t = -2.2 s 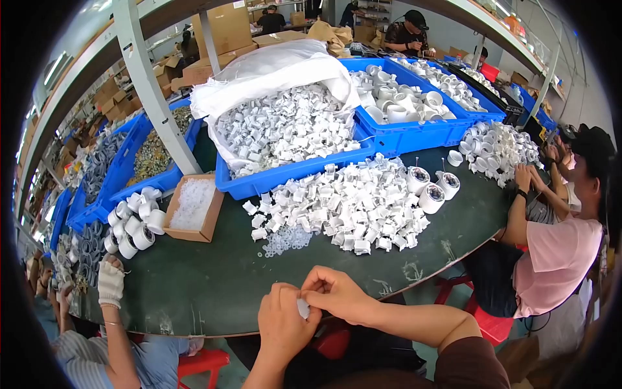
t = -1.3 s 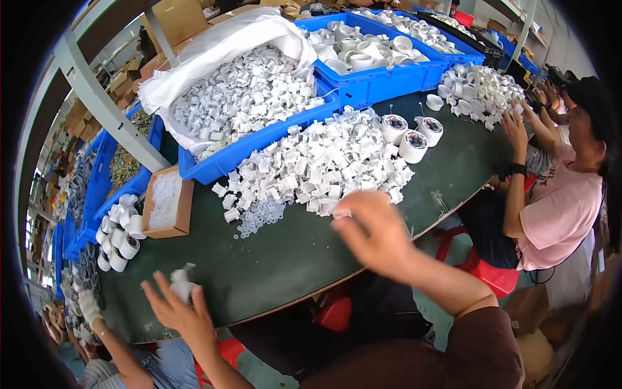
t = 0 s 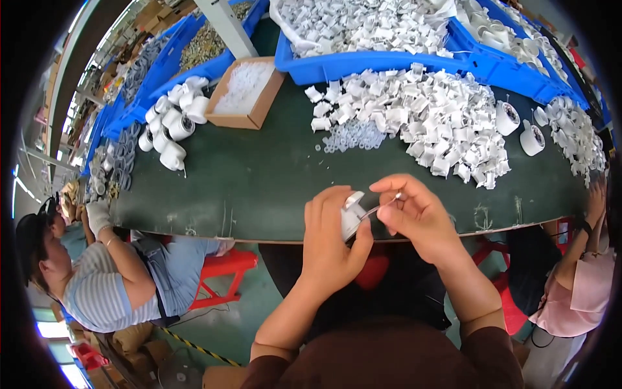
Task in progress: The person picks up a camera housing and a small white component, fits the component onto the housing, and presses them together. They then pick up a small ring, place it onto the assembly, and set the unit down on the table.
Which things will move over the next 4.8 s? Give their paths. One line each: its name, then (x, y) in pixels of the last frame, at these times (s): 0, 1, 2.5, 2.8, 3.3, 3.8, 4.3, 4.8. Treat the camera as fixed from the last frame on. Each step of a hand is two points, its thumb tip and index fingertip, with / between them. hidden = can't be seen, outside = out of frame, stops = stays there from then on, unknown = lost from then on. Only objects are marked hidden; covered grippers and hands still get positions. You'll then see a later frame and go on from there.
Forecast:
white camera housing: (350, 219) (356, 234) (343, 233) (340, 222) (340, 220) (330, 232) (344, 219) (349, 223)
small white plastic cover: hidden hidden (381, 210) (355, 216) (350, 215) (338, 222) (351, 211) (356, 213)
left hand: (358, 225)/(348, 194) (357, 224)/(356, 215) (345, 217)/(349, 210) (344, 217)/(345, 199) (344, 225)/(347, 205) (343, 230)/(339, 212) (350, 221)/(347, 204) (358, 221)/(351, 209)
right hand: (377, 219)/(371, 199) (384, 227)/(378, 216) (381, 226)/(369, 202) (361, 231)/(351, 201) (351, 232)/(352, 208) (351, 236)/(344, 217) (354, 150)/(351, 145) (376, 176)/(372, 169)

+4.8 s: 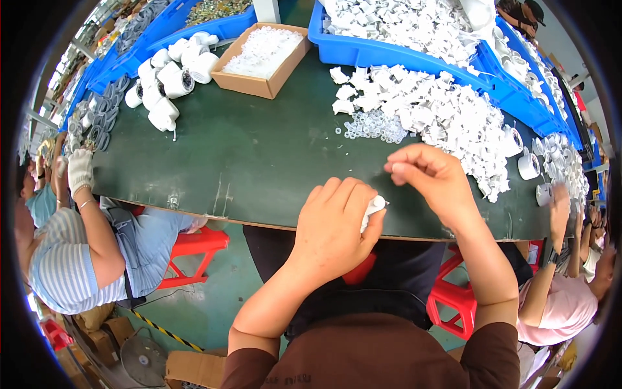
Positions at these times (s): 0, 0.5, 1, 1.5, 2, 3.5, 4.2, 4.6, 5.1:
white camera housing: (370, 213) (374, 212) (357, 222) (289, 176) (187, 109) stops
white camera housing: (529, 165) (529, 165) (529, 165) (529, 165) (520, 164) (356, 223) (361, 231) (355, 225) (370, 240)
small white plastic cover: (376, 203) (373, 204) (355, 212) hidden hidden hidden hidden hidden hidden
small white plastic cover: hidden hidden hidden hidden hidden hidden (486, 187) (488, 187) (385, 207)
small translucent ring: (389, 168) (376, 199) (360, 204) hidden hidden hidden hidden hidden hidden
left hand: (375, 212)/(373, 198) (373, 210)/(371, 192) (362, 214)/(359, 202) (294, 179)/(285, 157) (310, 190)/(301, 150) (354, 221)/(355, 207) (364, 218)/(364, 211) (356, 212)/(357, 207) (375, 223)/(379, 212)
right hand: (398, 169)/(394, 161) (384, 201)/(381, 196) (369, 204)/(364, 197) (383, 210)/(385, 197) (512, 166)/(530, 160) (366, 215)/(363, 210) (479, 192)/(486, 182) (489, 193)/(490, 179) (390, 219)/(388, 193)

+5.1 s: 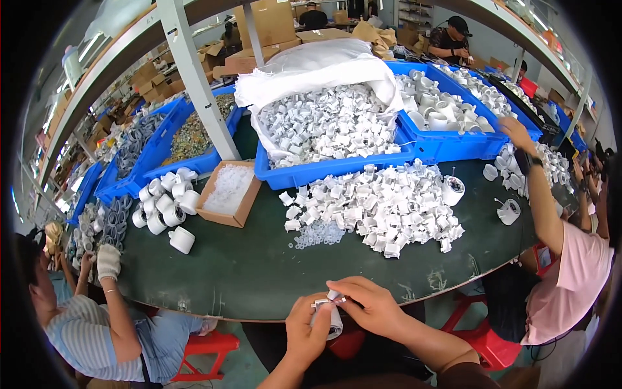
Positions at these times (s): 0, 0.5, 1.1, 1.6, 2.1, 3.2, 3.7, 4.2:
white camera housing: (328, 320) (298, 301) (301, 301) (295, 301) (298, 305) (297, 307) (295, 307) (300, 312)
small white plastic cover: (333, 294) (325, 296) (314, 294) (304, 295) (302, 298) (303, 298) (299, 300) (303, 307)
left hand: (328, 307)/(331, 298) (309, 297)/(307, 285) (313, 303)/(313, 287) (308, 301)/(304, 291) (306, 303)/(303, 294) (308, 305)/(301, 293) (303, 306)/(297, 295) (310, 307)/(299, 298)
right hand: (342, 301)/(331, 283) (330, 308)/(322, 287) (321, 307)/(317, 290) (434, 356)/(408, 372) outside (284, 256)/(286, 254) (315, 301)/(310, 296) (311, 300)/(310, 299)

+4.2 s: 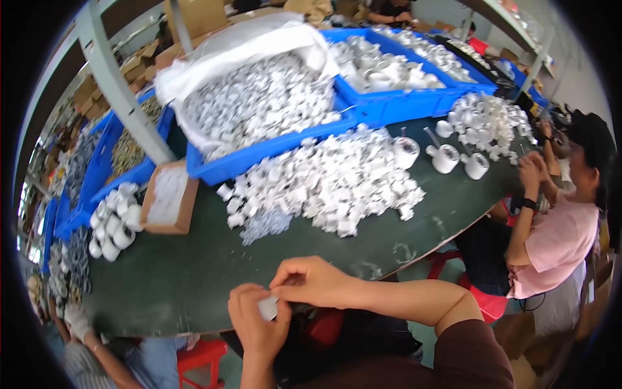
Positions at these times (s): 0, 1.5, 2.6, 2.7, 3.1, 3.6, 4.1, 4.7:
white camera housing: (268, 308) (137, 259) stops
white camera housing: (445, 159) (448, 162) (274, 302) (274, 302) (278, 305) (278, 304) (285, 315) (275, 323)
small white plastic cover: hidden hidden hidden hidden hidden (353, 219) (329, 243) (311, 261)
left hand: (278, 301)/(263, 293) (250, 300)/(240, 282) (292, 290)/(290, 281) (292, 290)/(290, 281) (295, 292)/(291, 285) (295, 289)/(292, 284) (297, 292)/(301, 287) (286, 299)/(291, 292)
right hand: (276, 294)/(275, 292) (431, 170)/(448, 151) (303, 285)/(302, 281) (302, 285)/(302, 281) (332, 268)/(328, 256) (358, 227)/(349, 212) (330, 251)/(322, 235) (305, 284)/(277, 280)

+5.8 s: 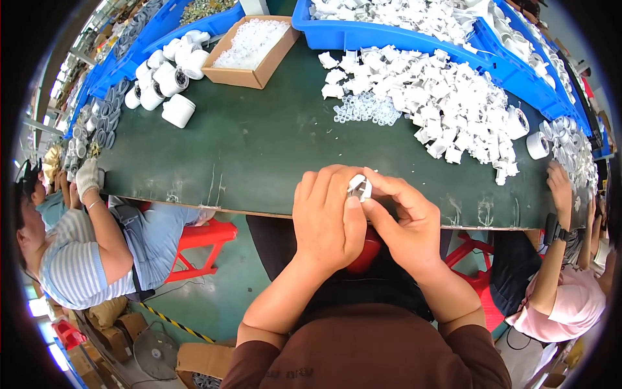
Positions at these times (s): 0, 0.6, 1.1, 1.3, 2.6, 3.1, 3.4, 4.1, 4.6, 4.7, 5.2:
white camera housing: (355, 192) (352, 203) (366, 195) (367, 194) (367, 205) (360, 206) (352, 206) (174, 132) stops
white camera housing: (516, 123) (516, 123) (516, 123) (516, 123) (516, 123) (516, 123) (516, 123) (516, 121) (392, 190) (370, 190) (364, 197)
small translucent ring: hidden hidden (342, 110) (342, 117) (378, 188) (375, 186) (371, 188) hidden hidden hidden hidden
left hand: (354, 197)/(360, 173) (357, 201)/(354, 181) (364, 196)/(363, 179) (366, 197)/(365, 181) (370, 198)/(367, 184) (367, 196)/(365, 184) (363, 196)/(360, 187) (298, 180)/(269, 134) (382, 207)/(373, 160) (378, 197)/(371, 160) (361, 195)/(366, 184)
right hand: (367, 206)/(365, 172) (372, 200)/(368, 185) (354, 115)/(351, 110) (346, 112)/(342, 105) (386, 190)/(379, 184) (382, 185)/(378, 178) (375, 186)/(368, 180) (504, 129)/(524, 117) (404, 212)/(414, 183) (379, 221)/(385, 193) (383, 195)/(386, 189)

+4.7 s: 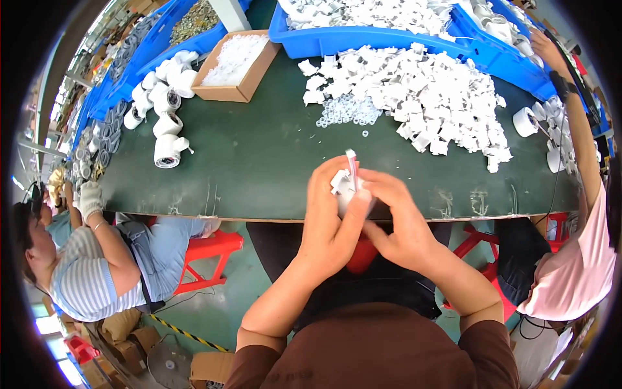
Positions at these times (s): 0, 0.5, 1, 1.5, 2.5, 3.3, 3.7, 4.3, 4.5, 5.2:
white camera housing: (350, 192) (341, 199) (345, 200) (344, 205) (365, 216) (319, 192) (320, 194) (327, 199) (346, 195) (349, 202)
small white plastic cover: hidden hidden hidden hidden (391, 183) (344, 189) (337, 190) (343, 192) (359, 187) (358, 194)
small translucent ring: (365, 133) (365, 133) (365, 133) (365, 133) (365, 133) (365, 133) (365, 133) (365, 133) (365, 133) (363, 188)
left hand: (359, 198)/(350, 162) (343, 197)/(347, 186) (340, 198)/(345, 188) (356, 203)/(352, 191) (365, 202)/(368, 200) (333, 198)/(336, 175) (338, 201)/(340, 180) (344, 201)/(340, 184) (357, 198)/(352, 183) (359, 200)/(353, 187)
right hand: (365, 221)/(365, 193) (362, 196)/(365, 189) (361, 189)/(359, 193) (369, 180)/(365, 198) (400, 192)/(393, 167) (348, 208)/(342, 177) (347, 209)/(345, 183) (377, 174)/(369, 167) (379, 136)/(375, 129) (372, 190)/(367, 185)

